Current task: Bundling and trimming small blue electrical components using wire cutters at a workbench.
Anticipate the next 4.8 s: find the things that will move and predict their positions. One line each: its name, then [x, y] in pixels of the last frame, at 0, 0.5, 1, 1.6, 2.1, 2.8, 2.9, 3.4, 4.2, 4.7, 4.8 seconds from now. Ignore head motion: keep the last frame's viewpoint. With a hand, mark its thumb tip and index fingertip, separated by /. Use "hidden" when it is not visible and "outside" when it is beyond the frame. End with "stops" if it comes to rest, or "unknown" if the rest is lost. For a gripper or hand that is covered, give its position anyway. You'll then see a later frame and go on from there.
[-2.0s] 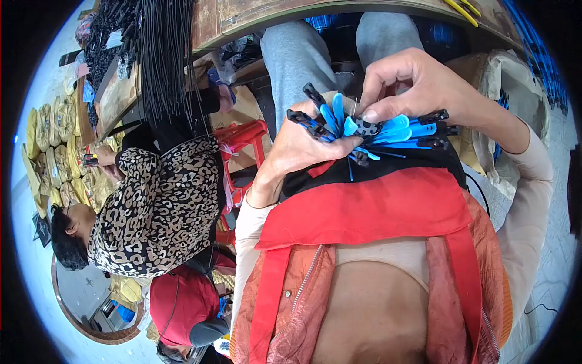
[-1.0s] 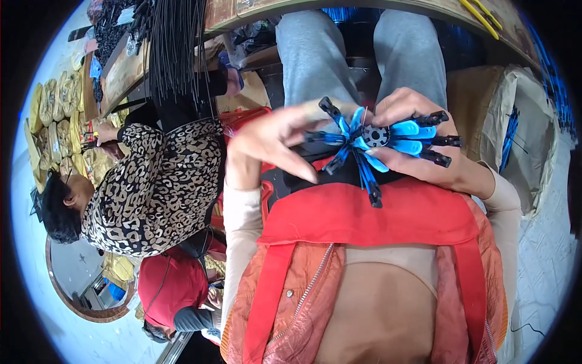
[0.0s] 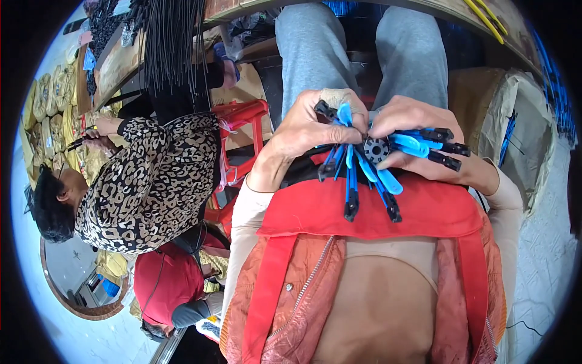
blue umbrella rib assembly with gray hub: [375, 150] [366, 66] [357, 67] [346, 88] [359, 88] [360, 75] [354, 74] [348, 75] [333, 109] stops
yellow-handled wire cutters: [485, 17] [485, 17] [485, 17] [485, 17] [485, 17] [485, 17] [485, 17] outside [390, 108] [402, 117] [403, 114]
left hand: [360, 143]/[357, 130] [320, 77]/[317, 61] [356, 86]/[339, 65] [362, 98]/[348, 73] [369, 99]/[358, 78] [373, 83]/[364, 76] [364, 84]/[355, 76] [362, 73]/[355, 65] [366, 126]/[360, 92] stops
right hand: [386, 165]/[377, 136] [380, 51]/[374, 37] [361, 70]/[358, 55] [412, 76]/[374, 61] [376, 101]/[379, 98] [445, 61]/[426, 55] [450, 51]/[432, 45] outside [414, 111]/[383, 87] [424, 111]/[397, 85] [429, 102]/[400, 77]

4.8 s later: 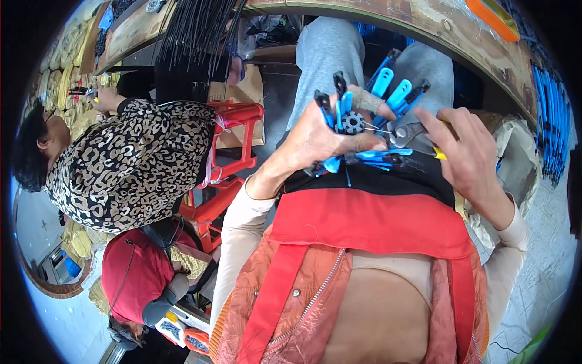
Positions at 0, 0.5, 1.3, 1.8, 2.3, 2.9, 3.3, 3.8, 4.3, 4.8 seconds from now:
blue umbrella rib assembly with gray hub: [356, 126] [363, 129] [365, 130] [352, 124] [348, 122] [352, 134] [343, 139] [393, 54] hidden hidden
yellow-handled wire cutters: [427, 144] [420, 143] [421, 169] [412, 148] [408, 140] [406, 157] [399, 154] [479, 62] [489, 76] [489, 76]
left hand: [382, 149]/[386, 118] [389, 154]/[388, 119] [381, 154]/[393, 127] [372, 142]/[384, 119] [370, 145]/[376, 119] [375, 158]/[365, 142] [352, 148]/[352, 130] outside unknown
right hand: [440, 138]/[423, 111] [428, 139]/[415, 113] [425, 197]/[422, 164] [420, 181]/[419, 159] [413, 172]/[413, 142] [398, 171]/[401, 176] [397, 174]/[399, 153] [465, 66]/[483, 52] [541, 190]/[559, 185] [553, 181]/[563, 183]

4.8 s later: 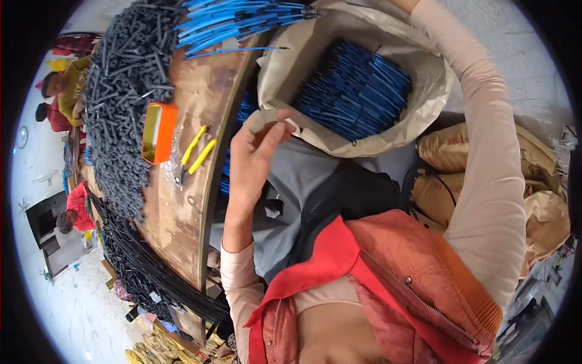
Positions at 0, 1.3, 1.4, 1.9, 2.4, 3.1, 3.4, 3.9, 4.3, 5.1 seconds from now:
bunch of blue ribs with black tips: hidden hidden hidden hidden hidden [354, 120] [266, 110] [286, 105] [195, 163] [244, 150]
left hand: [284, 126]/[289, 115] [334, 166]/[345, 157] [332, 167]/[343, 157] [334, 169]/[344, 154] [339, 161]/[350, 149] [296, 109]/[313, 96] [258, 96]/[267, 84] [291, 108]/[284, 97] [174, 169]/[170, 162] [240, 117]/[247, 103]
right hand: outside [361, 83]/[358, 76] [356, 80]/[358, 77] [355, 77]/[359, 72] [368, 92]/[369, 89] [379, 143]/[374, 145] [354, 125]/[336, 106] [323, 116]/[316, 115] [325, 85]/[328, 85] [374, 45]/[374, 53]

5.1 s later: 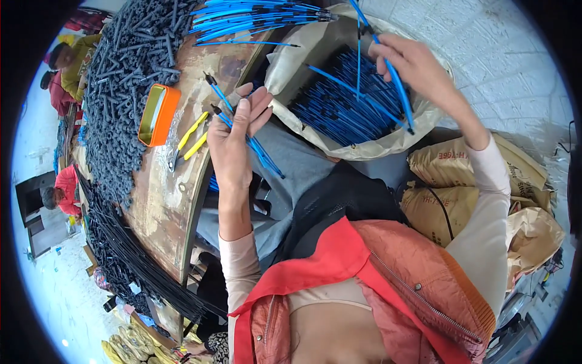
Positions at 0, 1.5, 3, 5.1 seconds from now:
bunch of blue ribs with black tips: [244, 135] [232, 133] [225, 132] [205, 154]
left hand: [245, 101]/[252, 89] [233, 116]/[234, 107] [227, 102]/[223, 104] [192, 144]/[198, 131]
right hand: [380, 49]/[379, 56] [383, 77]/[380, 77] [360, 81]/[354, 74] [333, 98]/[336, 91]

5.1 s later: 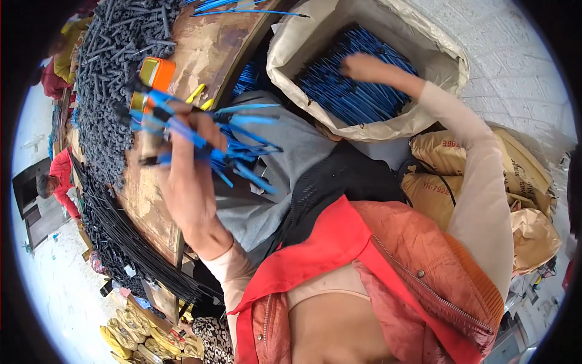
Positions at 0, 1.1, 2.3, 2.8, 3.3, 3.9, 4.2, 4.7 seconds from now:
bunch of blue ribs with black tips: [195, 135] [226, 108] [204, 119] [213, 122] [214, 126] [202, 122] [223, 122] [184, 216]
blue folding umbrella rib: hidden hidden [408, 56] [452, 73] [446, 60] [448, 55] [315, 83] hidden
left hand: [179, 124]/[187, 109] [234, 83]/[226, 75] [200, 105]/[196, 91] [215, 108]/[213, 92] [221, 114]/[220, 99] [195, 98]/[199, 86] [214, 96]/[223, 76] [154, 233]/[155, 212]
right hand: [337, 75]/[341, 69] [279, 87]/[270, 78] [392, 35]/[397, 32] [437, 43]/[436, 45] [457, 11]/[449, 16] [446, 7]/outside [295, 51]/[264, 37] [339, 58]/[347, 52]

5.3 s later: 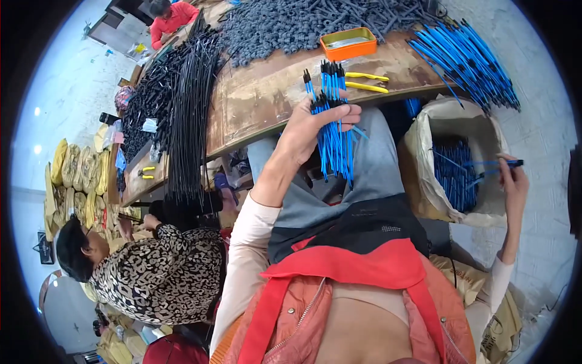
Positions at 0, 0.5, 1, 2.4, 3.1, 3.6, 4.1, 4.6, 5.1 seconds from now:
bunch of blue ribs with black tips: [333, 123] [275, 147] [292, 153] [295, 119] [295, 123] [303, 157] [301, 165] [303, 162] [308, 159]
blue folding umbrella rib: [491, 166] [388, 155] [361, 120] hidden hidden hidden hidden hidden hidden
thin metal wire: hidden hidden hidden hidden [332, 39] [305, 128] [300, 139] [301, 136] [306, 136]
left hand: [343, 109]/[342, 96] [256, 115]/[258, 102] [286, 121]/[291, 111] [306, 122]/[309, 114] [305, 127]/[308, 113] [312, 155]/[317, 147] [310, 163]/[316, 155] [311, 160]/[316, 153] [318, 159]/[322, 152]
right hand: [499, 161]/[495, 157] [406, 202]/[393, 205] [381, 177]/[365, 176] [357, 51]/[357, 48] [339, 43]/[337, 41] [328, 135]/[312, 125] [323, 146]/[306, 136] [320, 138]/[308, 131] [323, 138]/[313, 132]

